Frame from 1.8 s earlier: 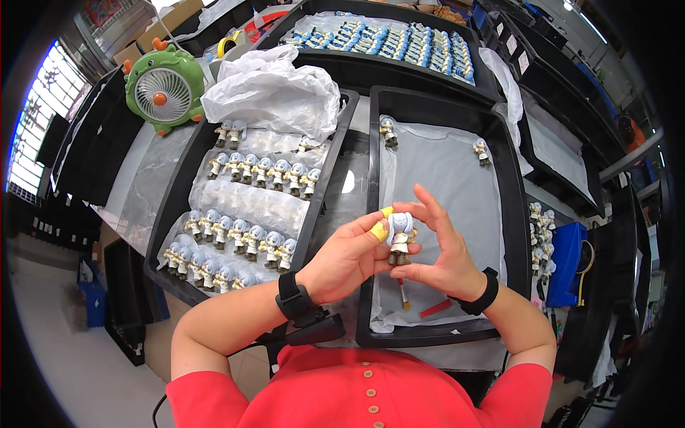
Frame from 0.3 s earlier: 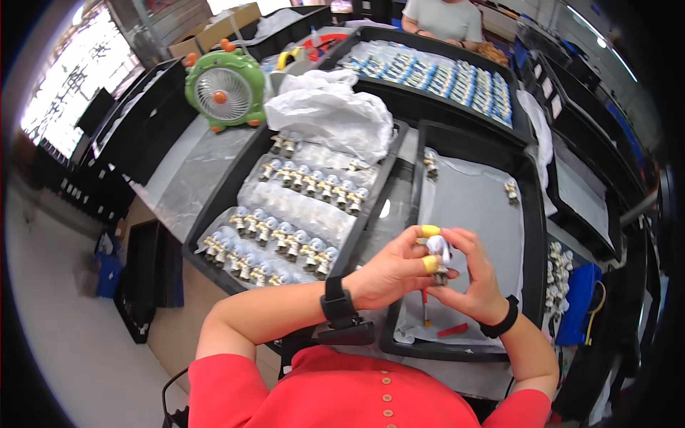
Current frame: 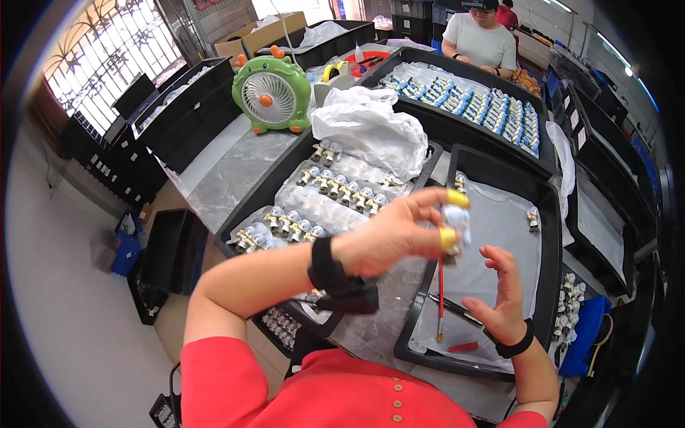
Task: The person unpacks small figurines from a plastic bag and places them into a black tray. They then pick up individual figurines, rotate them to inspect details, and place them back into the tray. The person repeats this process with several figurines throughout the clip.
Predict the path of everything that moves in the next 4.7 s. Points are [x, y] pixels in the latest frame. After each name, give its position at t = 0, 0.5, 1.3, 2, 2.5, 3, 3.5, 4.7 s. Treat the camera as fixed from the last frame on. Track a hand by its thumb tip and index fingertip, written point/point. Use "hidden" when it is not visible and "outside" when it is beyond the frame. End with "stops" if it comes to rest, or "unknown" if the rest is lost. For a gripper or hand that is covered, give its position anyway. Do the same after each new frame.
white-haired figurine: [454, 231] [346, 155] stops
white-haired figurine: [460, 182] [460, 182] [457, 185] [483, 227] [473, 246] [474, 245] [476, 252] [473, 257]
left hand: [454, 230]/[464, 200] [345, 159]/[343, 145] [347, 158]/[344, 147] [460, 255]/[469, 193] [469, 271]/[479, 219] [470, 253]/[480, 223] [470, 254]/[483, 225] [471, 275]/[482, 237]
right hand: [465, 300]/[488, 250] [480, 281]/[486, 259] [457, 198]/[469, 196] [478, 248]/[481, 237] [468, 271]/[479, 258] [463, 279]/[513, 217] [461, 289]/[507, 210] [460, 275]/[487, 233]

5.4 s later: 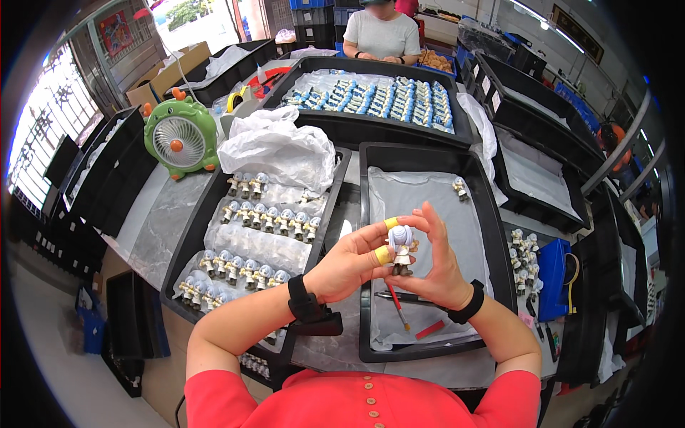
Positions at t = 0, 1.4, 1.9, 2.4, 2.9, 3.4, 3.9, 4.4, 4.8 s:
white-haired figurine: [401, 249] [391, 246] [393, 241] [351, 186] [270, 187] [273, 183] [272, 183] [270, 189] [270, 189]
white-haired figurine: [460, 188] [460, 188] [460, 188] [460, 188] [460, 188] [460, 188] [460, 188] [438, 185] [410, 245]
left hand: [393, 246]/[406, 223] [379, 235]/[389, 227] [385, 240]/[389, 224] [344, 194]/[345, 173] [266, 187]/[267, 177] [269, 186]/[271, 174] [275, 190]/[272, 172] [355, 220]/[361, 204] [406, 251]/[412, 212]
right hand: [391, 279]/[424, 203] [395, 277]/[417, 209] [402, 264]/[408, 236] [410, 267]/[423, 231] [412, 255]/[422, 219] [411, 250]/[413, 226] [426, 218]/[427, 201] [437, 195]/[439, 178] [405, 254]/[411, 217]

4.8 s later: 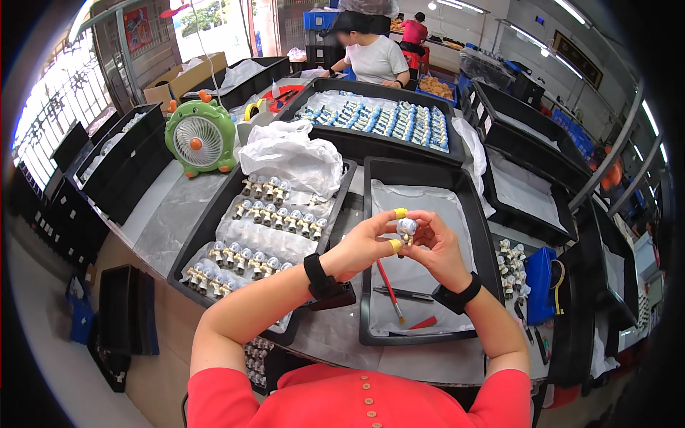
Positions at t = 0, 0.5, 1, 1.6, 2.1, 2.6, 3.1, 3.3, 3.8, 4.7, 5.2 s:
white-haired figurine: [406, 235] [413, 234] [406, 230] [403, 229] [404, 231] [403, 233] [402, 234] [402, 235] [403, 234] [391, 225] [293, 190]
left hand: [402, 245]/[408, 215] [405, 251]/[406, 222] [396, 236]/[407, 221] [389, 231]/[405, 221] [390, 235]/[399, 222] [392, 235]/[405, 232] [390, 232]/[406, 231] [390, 231]/[406, 231] [391, 232]/[407, 233] [393, 227]/[394, 210] [292, 198]/[290, 181]
right hand: [401, 249]/[407, 218] [399, 256]/[408, 225] [397, 271]/[414, 210] [396, 271]/[417, 210] [396, 270]/[419, 209] [396, 269]/[419, 212] [392, 273]/[425, 206] [392, 275]/[425, 206] [393, 275]/[421, 206] [404, 265]/[419, 213] [410, 250]/[421, 210]

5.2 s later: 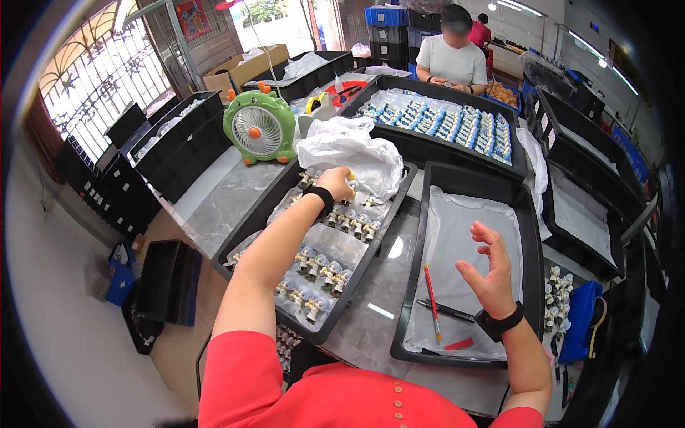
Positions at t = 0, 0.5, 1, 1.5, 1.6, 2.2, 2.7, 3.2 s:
white-haired figurine: [350, 187] [351, 188] [349, 190] [350, 193] [350, 193] [357, 197] [364, 201] [364, 201]
left hand: [349, 195]/[348, 178] [348, 189]/[349, 176] [349, 189]/[348, 178] [348, 193]/[350, 181] [348, 193]/[351, 180] [369, 193]/[367, 179] [401, 353]/[430, 329] [388, 366]/[416, 346]
right hand: [460, 266]/[477, 224] [461, 266]/[473, 229] [461, 265]/[473, 229] [460, 265]/[471, 230] [460, 265]/[469, 231] [433, 290]/[433, 270] [538, 285]/[542, 268] [534, 331]/[547, 308]

